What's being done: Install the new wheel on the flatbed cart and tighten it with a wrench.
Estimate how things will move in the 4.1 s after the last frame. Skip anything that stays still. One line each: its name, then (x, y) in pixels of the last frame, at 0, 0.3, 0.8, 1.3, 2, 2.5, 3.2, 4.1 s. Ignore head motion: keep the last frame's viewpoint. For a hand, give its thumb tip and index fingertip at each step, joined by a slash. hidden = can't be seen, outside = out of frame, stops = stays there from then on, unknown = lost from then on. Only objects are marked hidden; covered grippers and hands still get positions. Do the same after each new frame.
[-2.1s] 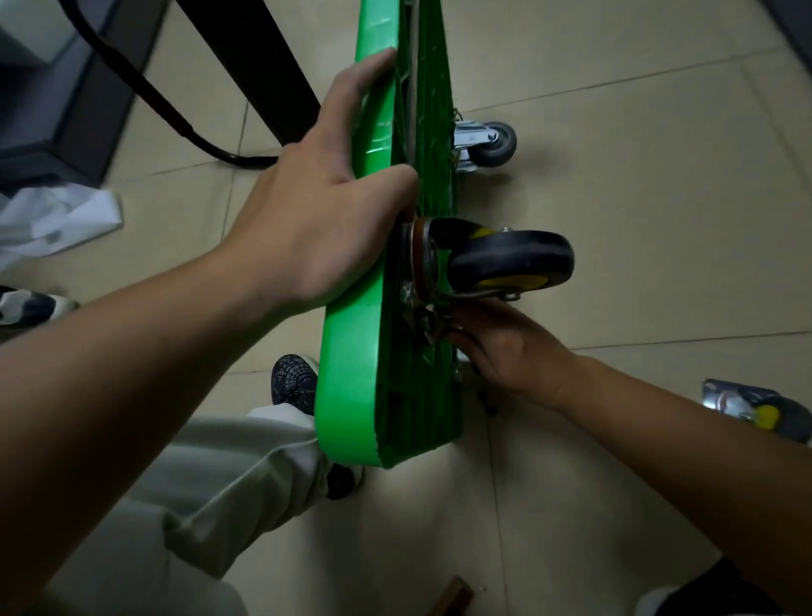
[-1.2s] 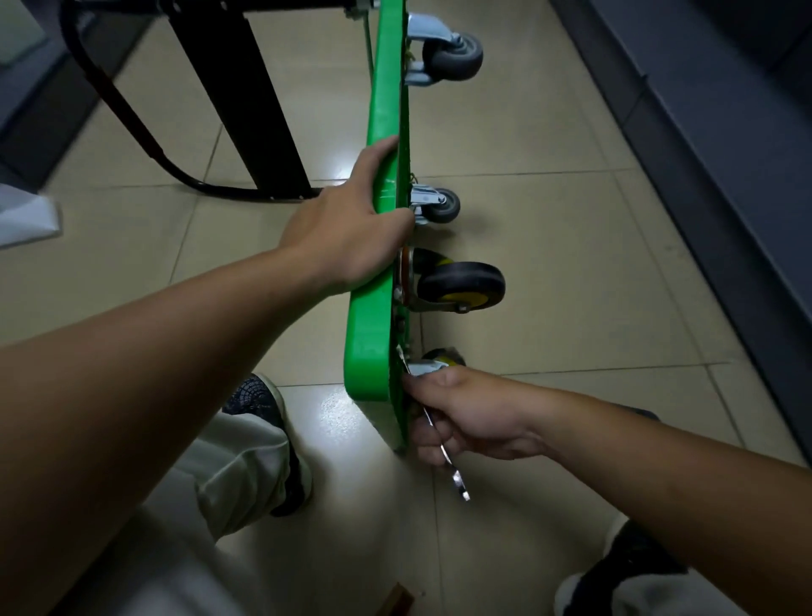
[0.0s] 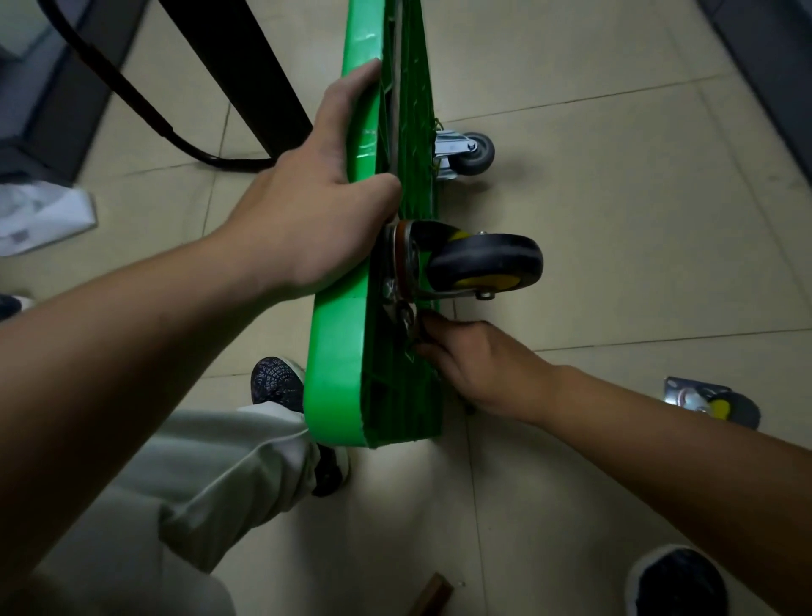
green flatbed cart: (383, 203) (380, 184) (380, 182) (381, 203) (381, 192) (381, 183) (381, 206) (380, 181)
silver open-ended wrench: (425, 343) (429, 427) (445, 397) (427, 335) (436, 401) (474, 403) (426, 335) (426, 424)
right hand: (412, 345)/(415, 345) (397, 366)/(412, 410) (446, 401)/(448, 396) (417, 333)/(408, 322) (402, 361)/(422, 406) (448, 339)/(448, 400) (418, 316)/(409, 301) (407, 338)/(406, 403)

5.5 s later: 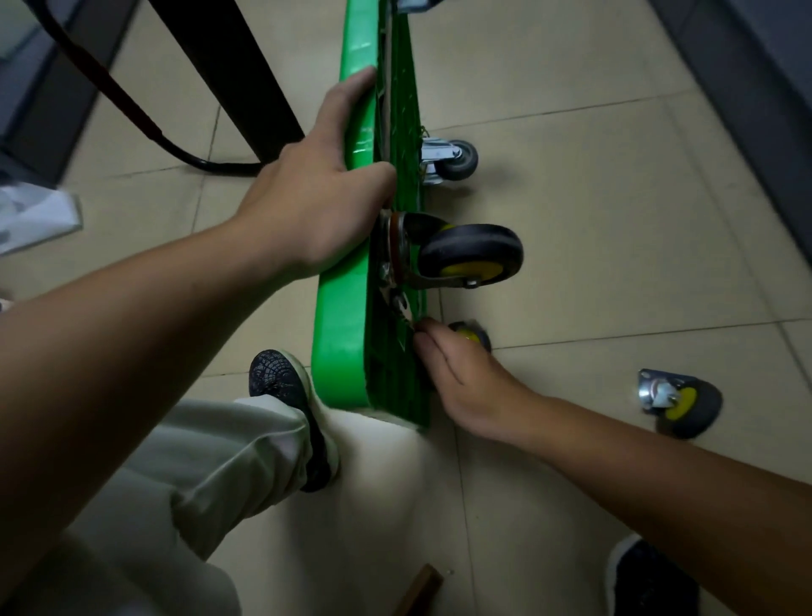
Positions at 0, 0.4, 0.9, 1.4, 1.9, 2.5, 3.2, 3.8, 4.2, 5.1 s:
green flatbed cart: (376, 184) (372, 163) (372, 166) (368, 175) (369, 176) (366, 171) stops
silver open-ended wrench: (425, 340) (434, 377) (480, 359) (433, 352) (418, 356) (425, 386) (435, 344) (420, 352) (420, 373) (468, 370)
right hand: (416, 335)/(415, 361) (404, 311)/(409, 362) (479, 363)/(471, 355) (420, 354)/(410, 342) (410, 354)/(399, 339) (411, 356)/(404, 363) (440, 343)/(432, 322) (421, 353)/(411, 328) (414, 357)/(397, 337) (449, 352)/(437, 342)

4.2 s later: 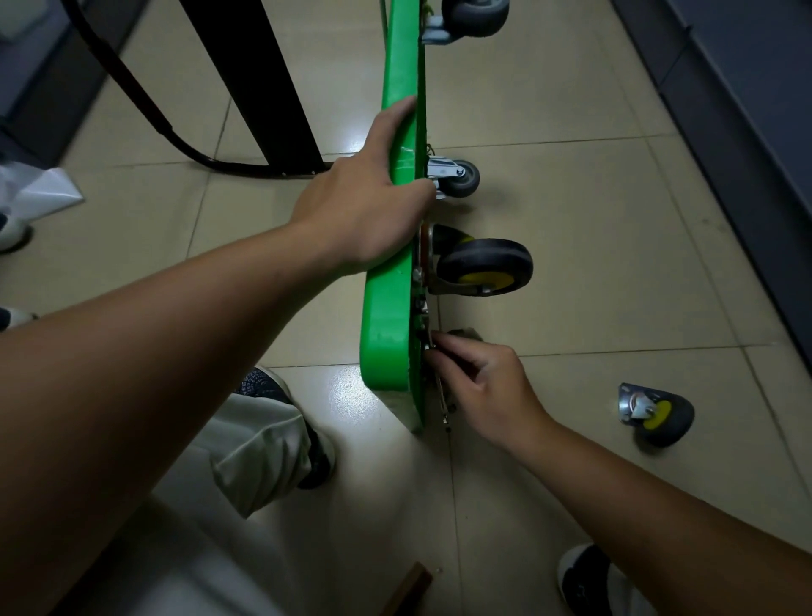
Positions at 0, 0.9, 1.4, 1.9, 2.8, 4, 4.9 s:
silver open-ended wrench: (436, 371) (483, 369) (449, 342) (440, 344) (446, 368) (436, 345) (505, 359)
right hand: (431, 356)/(417, 336) (466, 352)/(454, 343) (440, 335)/(432, 316) (431, 338)/(425, 323) (410, 314)/(418, 355) (424, 332)/(412, 321) (498, 350)/(480, 364)

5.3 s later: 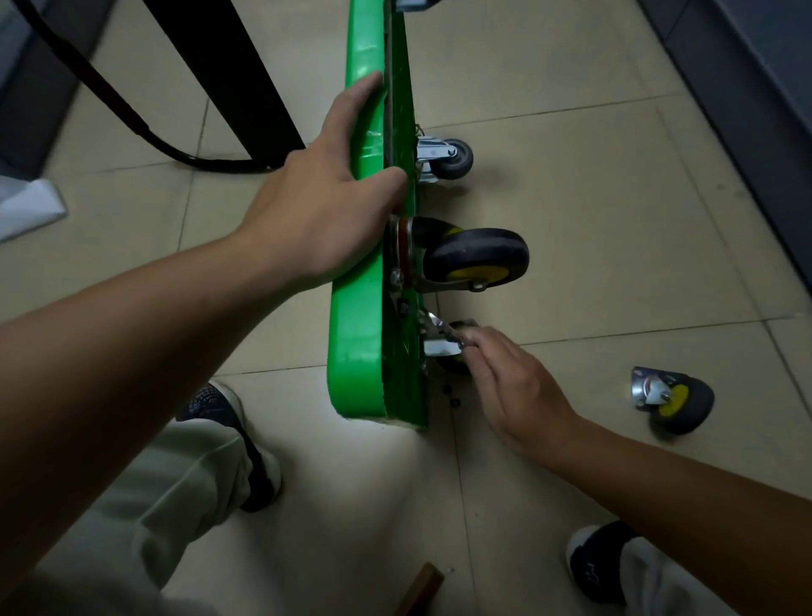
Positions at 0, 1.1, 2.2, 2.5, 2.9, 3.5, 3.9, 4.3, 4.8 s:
green flatbed cart: (379, 184) (377, 188) (381, 189) (384, 195) (381, 185) (364, 171) (366, 170) (366, 170) (372, 175)
silver open-ended wrench: (463, 343) (424, 348) (436, 333) (423, 328) (428, 339) (415, 378) (416, 395) stops
right hand: (468, 348)/(455, 335) (417, 358)/(410, 367) (429, 331)/(424, 320) (409, 323)/(398, 298) (418, 339)/(415, 351) (407, 349)/(401, 394) (402, 345)/(403, 403) (404, 342)/(403, 400) (410, 350)/(412, 401)

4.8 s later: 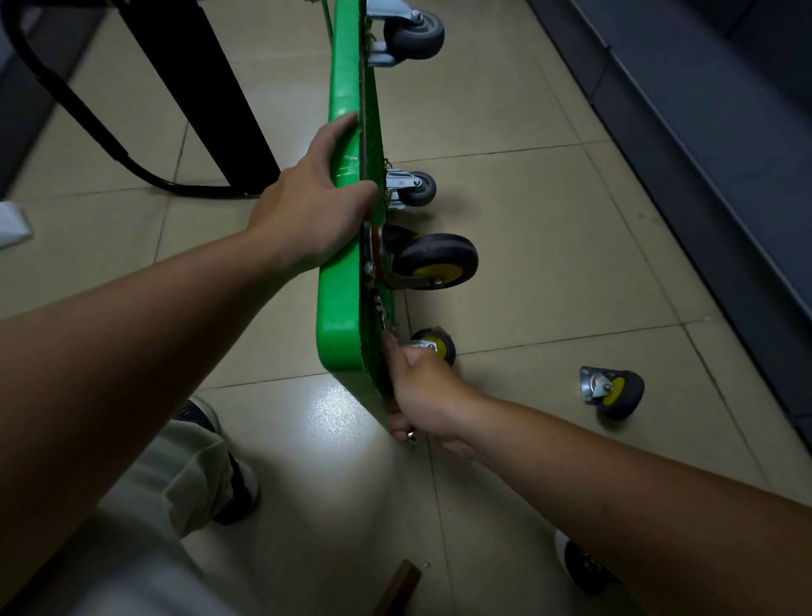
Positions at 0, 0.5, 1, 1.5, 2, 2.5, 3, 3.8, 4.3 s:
green flatbed cart: (357, 188) (368, 197) (366, 207) (373, 210) (369, 207) (343, 163) (301, 180) (358, 198) (387, 182)
silver open-ended wrench: (396, 366) (490, 409) (486, 416) (487, 420) (477, 428) stops
left hand: (377, 193)/(361, 103) (380, 195)/(364, 108) (360, 197)/(350, 112) (368, 197)/(361, 111) (374, 192)/(359, 98) (371, 253)/(353, 155) (240, 251)/(264, 165) (217, 185)/(217, 165) (262, 167)/(252, 126)
right hand: (387, 334)/(390, 380) (486, 413)/(495, 419) (491, 431)/(489, 429) (488, 432)/(493, 437) (494, 316)/(500, 332) (371, 162)/(339, 86) (294, 130)/(305, 89) (306, 140)/(378, 118) (373, 136)/(417, 91)

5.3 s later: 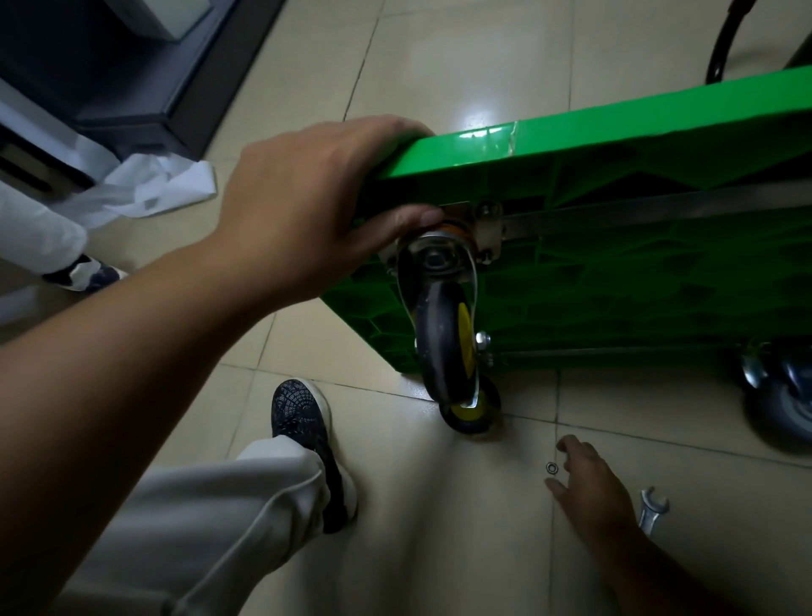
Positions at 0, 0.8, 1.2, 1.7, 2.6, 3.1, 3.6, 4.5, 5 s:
green flatbed cart: (584, 241) (739, 271) (759, 310) (758, 296) (745, 304) (740, 294) (657, 284) (710, 286) (711, 302)
silver open-ended wrench: (646, 527) (646, 527) (646, 527) (646, 527) (646, 527) (646, 527) (646, 527) (700, 396) (644, 221)
small metal nut: (552, 469) (562, 314) (503, 281) (495, 263) stops
left hand: (431, 197)/(419, 121) (437, 222)/(422, 151) (442, 258)/(439, 181) (469, 240)/(518, 137) (456, 249)/(509, 139) (473, 256)/(524, 150) (456, 251)/(515, 137) (457, 246)/(515, 128) (467, 243)/(521, 126)
right hand: (548, 485)/(555, 459) (553, 329)/(572, 321) (492, 299)/(507, 289) (490, 269)/(504, 271) (485, 269)/(502, 275) (576, 295)/(546, 329) (605, 538)/(643, 530) (697, 386)/(707, 383) (652, 202)/(689, 199)

